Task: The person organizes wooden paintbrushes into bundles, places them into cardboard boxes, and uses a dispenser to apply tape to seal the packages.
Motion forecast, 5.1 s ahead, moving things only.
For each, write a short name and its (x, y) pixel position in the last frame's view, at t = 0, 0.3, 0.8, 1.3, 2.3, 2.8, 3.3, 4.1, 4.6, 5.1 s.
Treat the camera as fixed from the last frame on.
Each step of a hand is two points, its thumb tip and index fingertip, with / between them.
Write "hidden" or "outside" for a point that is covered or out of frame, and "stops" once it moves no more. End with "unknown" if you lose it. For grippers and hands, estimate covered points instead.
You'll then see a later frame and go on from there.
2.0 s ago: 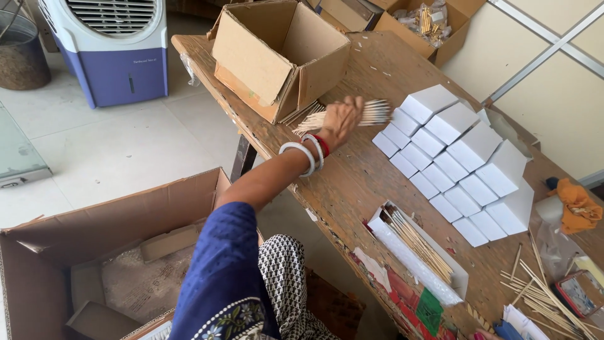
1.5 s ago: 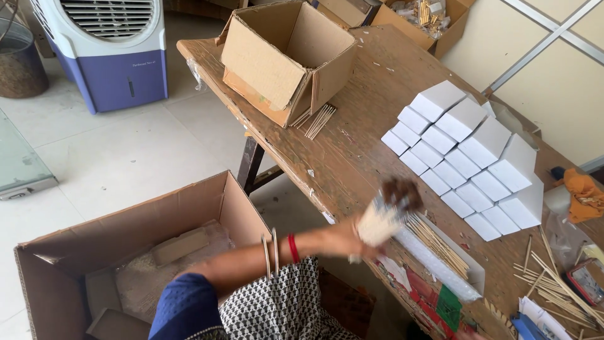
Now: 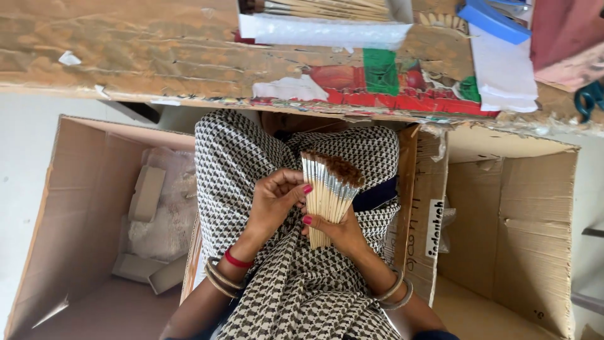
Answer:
large bundle of wooden paintbrushes: (328, 196) (330, 193) (330, 192) (326, 195) (271, 189) (281, 187) (281, 186) (284, 186) stops
left hand: (306, 187)/(308, 183) (293, 180)/(298, 178) (272, 157)/(283, 170) (297, 168)/(301, 172) (279, 162)/(292, 170) (296, 169)/(301, 172) (303, 171)/(305, 178) (304, 172)/(306, 172) (302, 171)/(301, 171) (306, 174)/(305, 169)

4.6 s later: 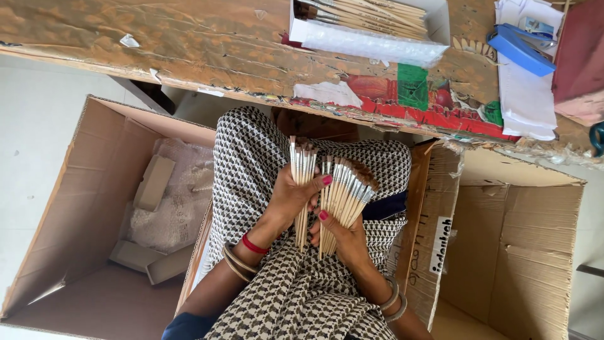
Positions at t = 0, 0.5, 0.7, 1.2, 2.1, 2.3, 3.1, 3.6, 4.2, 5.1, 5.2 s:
large bundle of wooden paintbrushes: (303, 189) (303, 192) (293, 192) (299, 193) (310, 195) (311, 195) (315, 198) (317, 199) (317, 204) (305, 189) (298, 192)
small bundle of wooden paintbrushes: (342, 204) (343, 207) (345, 204) (345, 205) (347, 204) (351, 202) (352, 206) (355, 205) (353, 209) (355, 207) (357, 204)
left hand: (322, 177)/(320, 177) (326, 181)/(324, 175) (309, 170)/(308, 167) (319, 172)/(313, 168) (330, 177)/(326, 167) (330, 178)/(329, 167) (337, 178)/(334, 163) (337, 181)/(334, 167) (345, 190)/(345, 180) (327, 188)/(325, 185) (321, 185)/(317, 182)
right hand: (324, 214)/(320, 204) (325, 215)/(321, 205) (328, 216)/(322, 212) (329, 217)/(320, 215) (332, 212)/(326, 206) (336, 213)/(328, 208) (335, 212)/(329, 209) (339, 212)/(330, 210) (339, 214)/(328, 214) (341, 217)/(326, 222) (342, 216)/(328, 225)

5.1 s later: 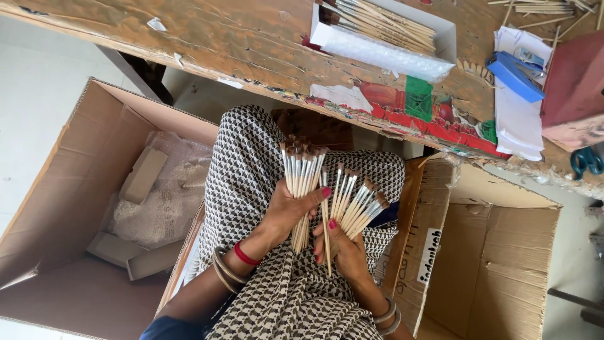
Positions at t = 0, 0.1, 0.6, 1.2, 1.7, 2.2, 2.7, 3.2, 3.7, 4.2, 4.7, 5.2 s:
large bundle of wooden paintbrushes: (302, 194) (295, 196) (299, 195) (317, 202) (315, 202) (288, 198) (267, 207) (199, 167) (202, 11) (321, 21) (478, 157) (470, 224)
small bundle of wooden paintbrushes: (351, 213) (353, 211) (351, 217) (351, 224) (347, 220) (369, 200) outside outside stops
white paper sheet: (518, 115) (518, 115) (518, 115) (518, 115) (518, 115) (518, 115) (518, 115) (518, 115) (518, 115) (498, 132) (528, 119) outside
left hand: (324, 194)/(322, 192) (318, 190)/(314, 188) (325, 190)/(321, 169) (340, 203)/(339, 187) (342, 200)/(341, 188) (309, 186)/(299, 172) (289, 206)/(280, 189) (210, 156)/(206, 143) outside/(200, 10) (304, 20)/(335, 19) (478, 156)/(493, 155) (460, 211)/(484, 207)
right hand: (334, 223)/(319, 228) (336, 223)/(320, 231) (335, 225)/(318, 237) (334, 229)/(316, 251) (335, 231)/(321, 258) (344, 207)/(333, 222) outside (415, 316)/(373, 317) (555, 130)/(557, 129) (516, 112)/(509, 108) (590, 105)/(573, 100) outside

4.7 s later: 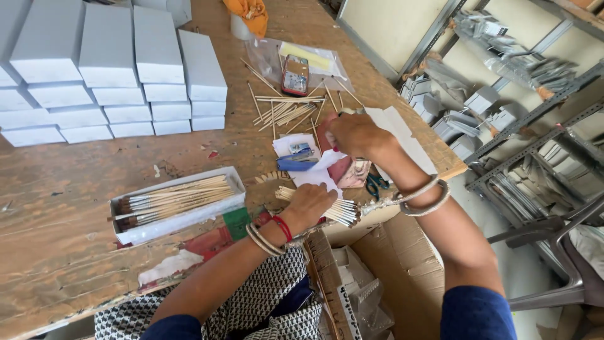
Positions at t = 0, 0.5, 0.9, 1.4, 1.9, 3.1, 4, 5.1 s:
large bundle of wooden paintbrushes: (319, 204) (330, 271) (197, 186) (190, 178) (180, 198) (161, 202) (161, 202) hidden
white paper sheet: (319, 170) (120, 183) (115, 206) (203, 204) hidden hidden hidden hidden
white paper sheet: hidden hidden hidden (299, 176) (299, 176) (299, 176) (303, 186) (169, 190)
left hand: (319, 203)/(328, 195) (320, 264)/(331, 251) (186, 203)/(199, 177) (188, 194)/(185, 170) (202, 209)/(185, 184) (239, 198)/(244, 184) (289, 173)/(281, 147) (220, 212)/(187, 180)
right hand: (342, 144)/(333, 144) (169, 164)/(164, 172) (194, 199)/(186, 195) (229, 195)/(218, 199) (212, 210)/(199, 171) (308, 202)/(307, 201) (306, 158)/(301, 155) (215, 205)/(189, 179)

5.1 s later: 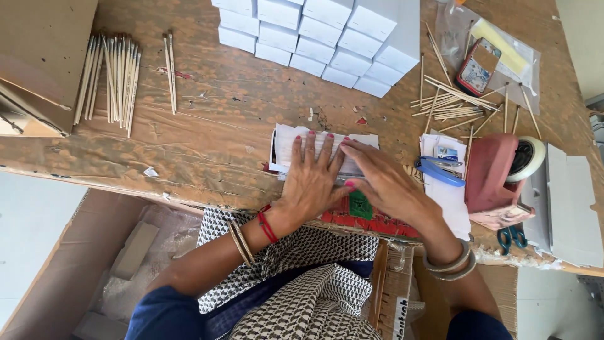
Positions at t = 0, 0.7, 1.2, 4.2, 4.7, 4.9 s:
white paper sheet: (323, 149) (325, 159) (330, 164) hidden hidden hidden
white box tray with brushes: (323, 157) (329, 167) (332, 179) hidden hidden hidden
left hand: (350, 190)/(338, 144) (269, 182)/(292, 142) (263, 184)/(295, 144) unknown
right hand: (352, 183)/(344, 147) (370, 196)/(354, 152) (390, 204)/(368, 161) (366, 276)/(364, 276) (369, 295)/(367, 289) (377, 300)/(378, 294)

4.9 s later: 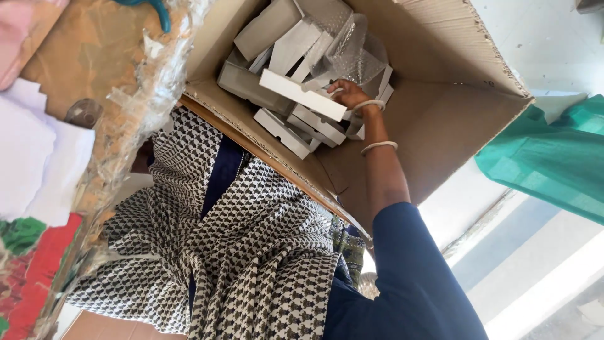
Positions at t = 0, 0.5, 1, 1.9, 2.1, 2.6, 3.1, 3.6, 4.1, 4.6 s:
white box lid: (302, 94) (398, 118) outside outside outside outside outside outside outside outside
right hand: (335, 100)/(329, 94) (440, 143)/(380, 117) outside outside outside outside outside outside outside outside

